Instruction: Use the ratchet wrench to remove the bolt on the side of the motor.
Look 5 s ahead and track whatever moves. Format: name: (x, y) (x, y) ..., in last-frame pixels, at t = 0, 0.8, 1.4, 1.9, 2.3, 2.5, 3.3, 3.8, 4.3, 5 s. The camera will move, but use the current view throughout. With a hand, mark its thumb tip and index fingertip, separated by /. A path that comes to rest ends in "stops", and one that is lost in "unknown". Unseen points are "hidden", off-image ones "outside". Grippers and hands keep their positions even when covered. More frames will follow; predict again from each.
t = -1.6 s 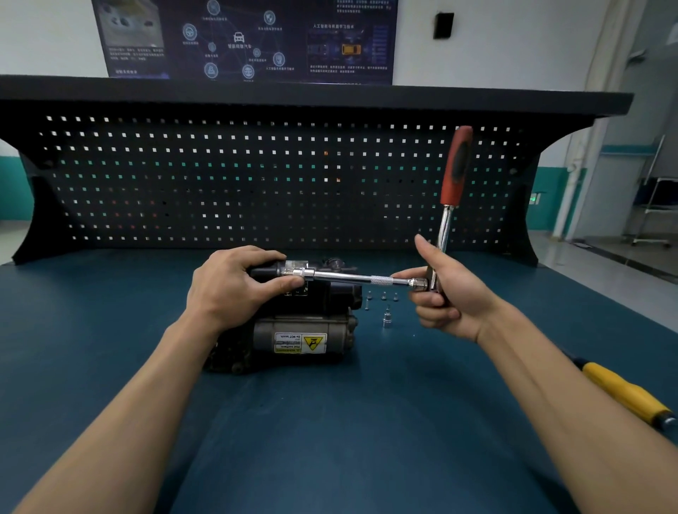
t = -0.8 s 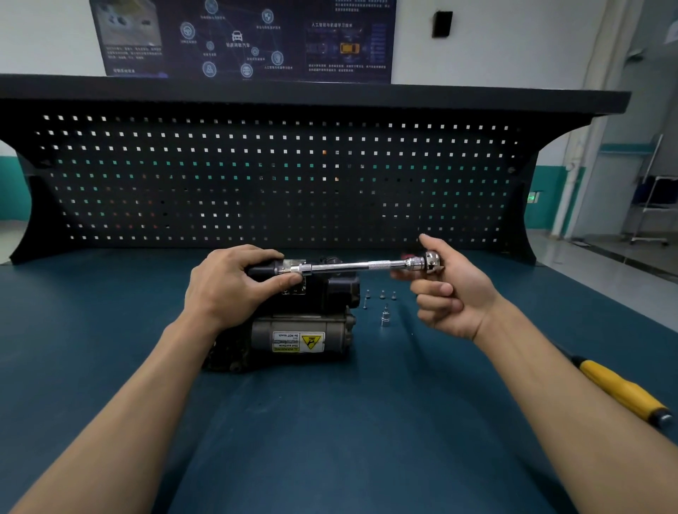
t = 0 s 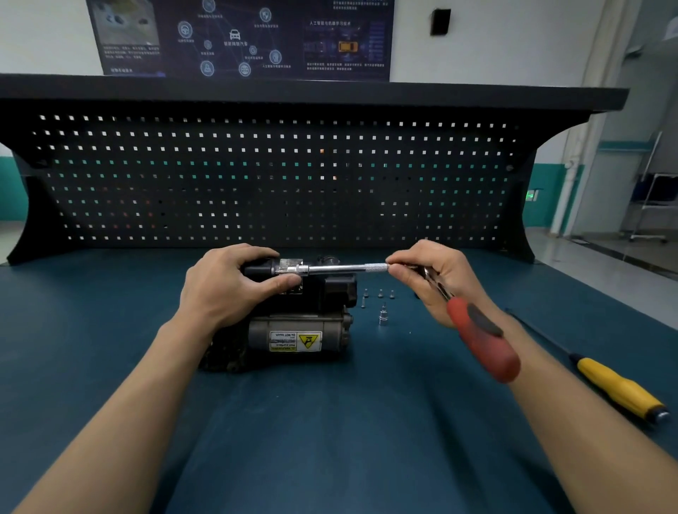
red-handled ratchet wrench with extension bar: (451, 300) (451, 266) (429, 216) (408, 247) (427, 221) (448, 233) (447, 310) (449, 217) (416, 241) (456, 243)
right hand: (392, 268)/(387, 261) (402, 244)/(390, 279) (401, 240)/(392, 284) (402, 252)/(399, 281) (388, 278)/(396, 285) (387, 282)/(386, 283) (385, 279)/(385, 265) (403, 233)/(386, 283) (400, 255)/(386, 291) (386, 298)/(387, 288)

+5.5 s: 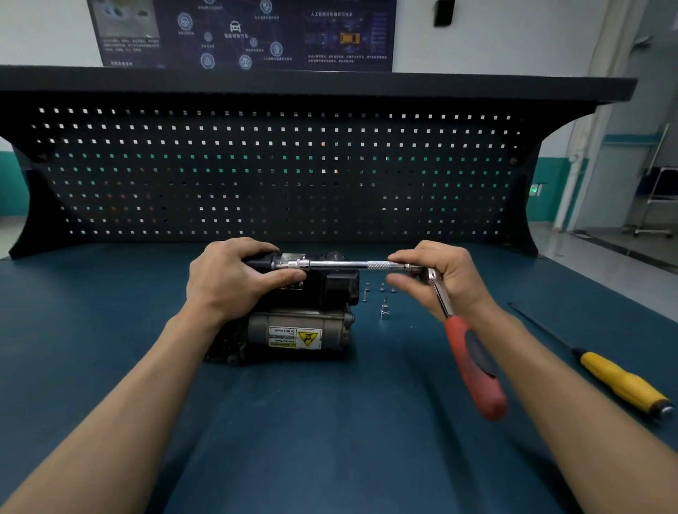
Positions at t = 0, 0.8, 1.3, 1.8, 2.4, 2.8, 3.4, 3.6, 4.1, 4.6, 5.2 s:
red-handled ratchet wrench with extension bar: (450, 314) (439, 204) (417, 266) (454, 245) (455, 294) (458, 240) (440, 209) (432, 213) (441, 208) (450, 315) (428, 226)
right hand: (390, 276)/(390, 255) (404, 233)/(419, 279) (406, 252)/(401, 283) (390, 269)/(391, 272) (390, 263)/(388, 261) (403, 232)/(395, 278) (407, 234)/(389, 280) (411, 231)/(393, 282) (394, 272)/(399, 277) (393, 271)/(391, 254) (403, 249)/(385, 297)

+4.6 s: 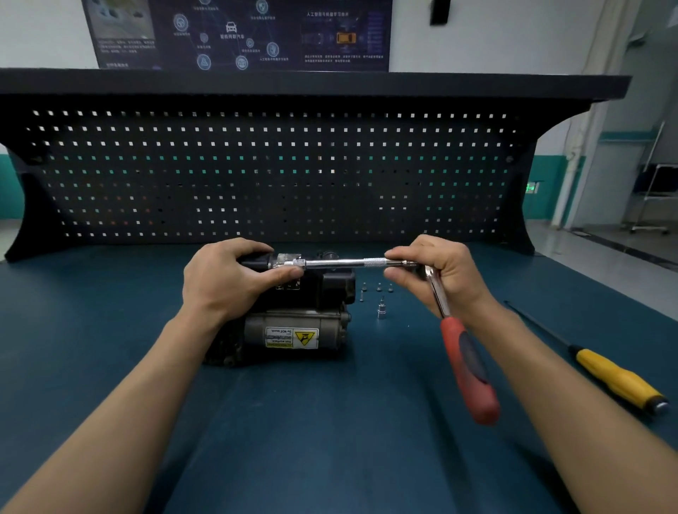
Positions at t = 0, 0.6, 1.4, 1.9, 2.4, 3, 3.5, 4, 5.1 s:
red-handled ratchet wrench with extension bar: (446, 314) (423, 225) (444, 322) (444, 213) (412, 245) (450, 268) (449, 281) (420, 224) (449, 260)
right hand: (389, 271)/(387, 253) (398, 249)/(381, 297) (389, 268)/(391, 251) (405, 229)/(385, 290) (398, 251)/(399, 282) (383, 278)/(388, 266) (383, 274)/(385, 276) (402, 238)/(397, 284) (389, 256)/(385, 277)

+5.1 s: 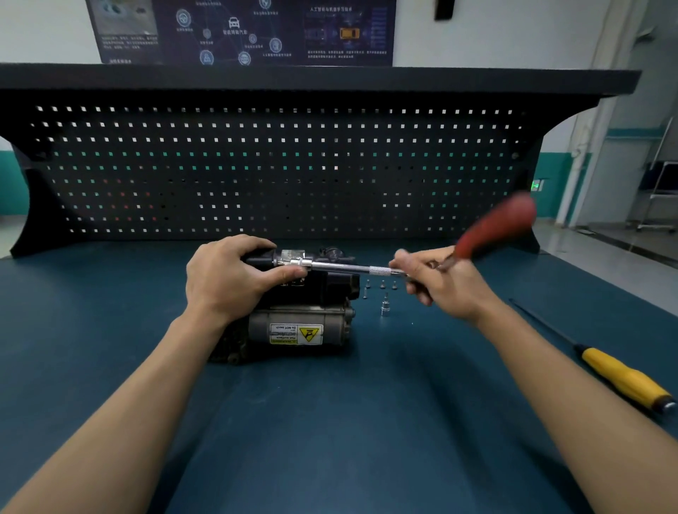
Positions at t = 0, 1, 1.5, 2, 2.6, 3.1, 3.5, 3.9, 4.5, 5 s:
red-handled ratchet wrench with extension bar: (454, 258) (439, 213) (455, 309) (443, 208) (447, 208) (451, 312) (446, 205) (425, 225) (410, 249) (455, 300)
right hand: (394, 253)/(390, 274) (394, 269)/(396, 277) (390, 274)/(392, 257) (406, 231)/(405, 280) (386, 271)/(405, 286) (387, 277)/(391, 270) (404, 232)/(395, 286) (406, 244)/(391, 288) (401, 259)/(406, 281) (393, 279)/(389, 263)

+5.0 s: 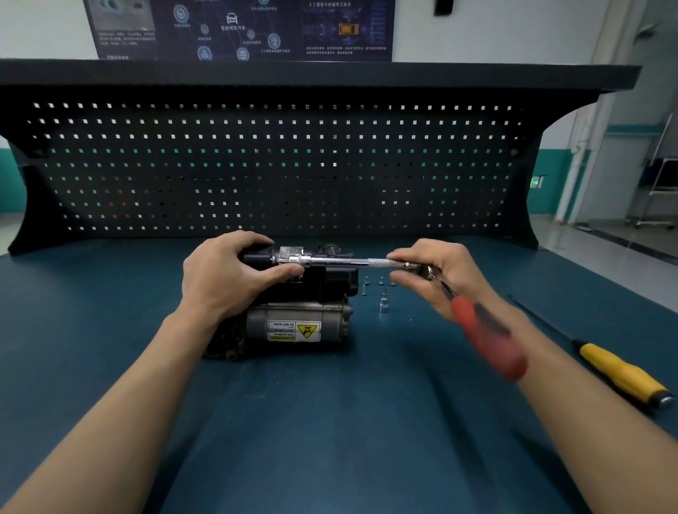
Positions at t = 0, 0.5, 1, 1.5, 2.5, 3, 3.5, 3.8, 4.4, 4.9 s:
red-handled ratchet wrench with extension bar: (453, 296) (456, 266) (445, 205) (421, 227) (449, 295) (450, 199) (416, 237) (440, 198) (453, 319) (457, 206)
right hand: (391, 276)/(387, 260) (387, 259)/(392, 276) (409, 226)/(381, 278) (412, 236)/(434, 264) (389, 270)/(388, 254) (417, 217)/(390, 271) (407, 239)/(413, 271) (398, 259)/(393, 267) (391, 268)/(394, 246) (410, 225)/(397, 271)

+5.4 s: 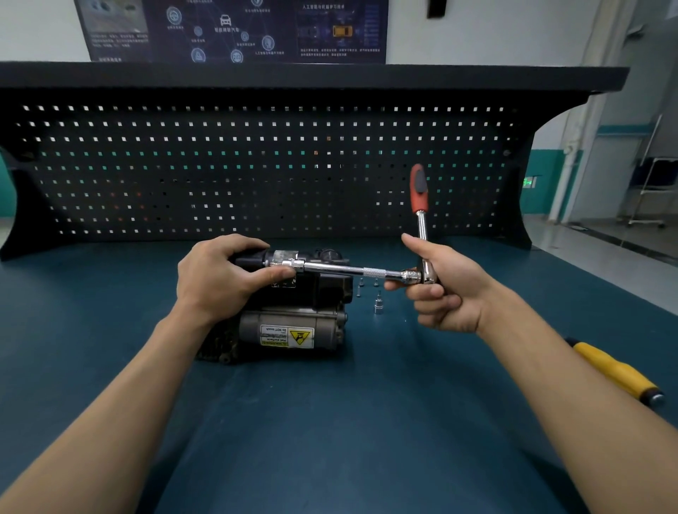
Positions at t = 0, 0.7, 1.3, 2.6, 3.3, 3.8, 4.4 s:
red-handled ratchet wrench with extension bar: (422, 216) (442, 210) (446, 300) (412, 241) (445, 322) (451, 219) (420, 223)
right hand: (402, 236)/(386, 292) (383, 273)/(392, 281) (381, 266)/(385, 261) (394, 250)/(394, 284) (382, 273)/(388, 255) (395, 234)/(392, 288) (405, 239)/(381, 291)

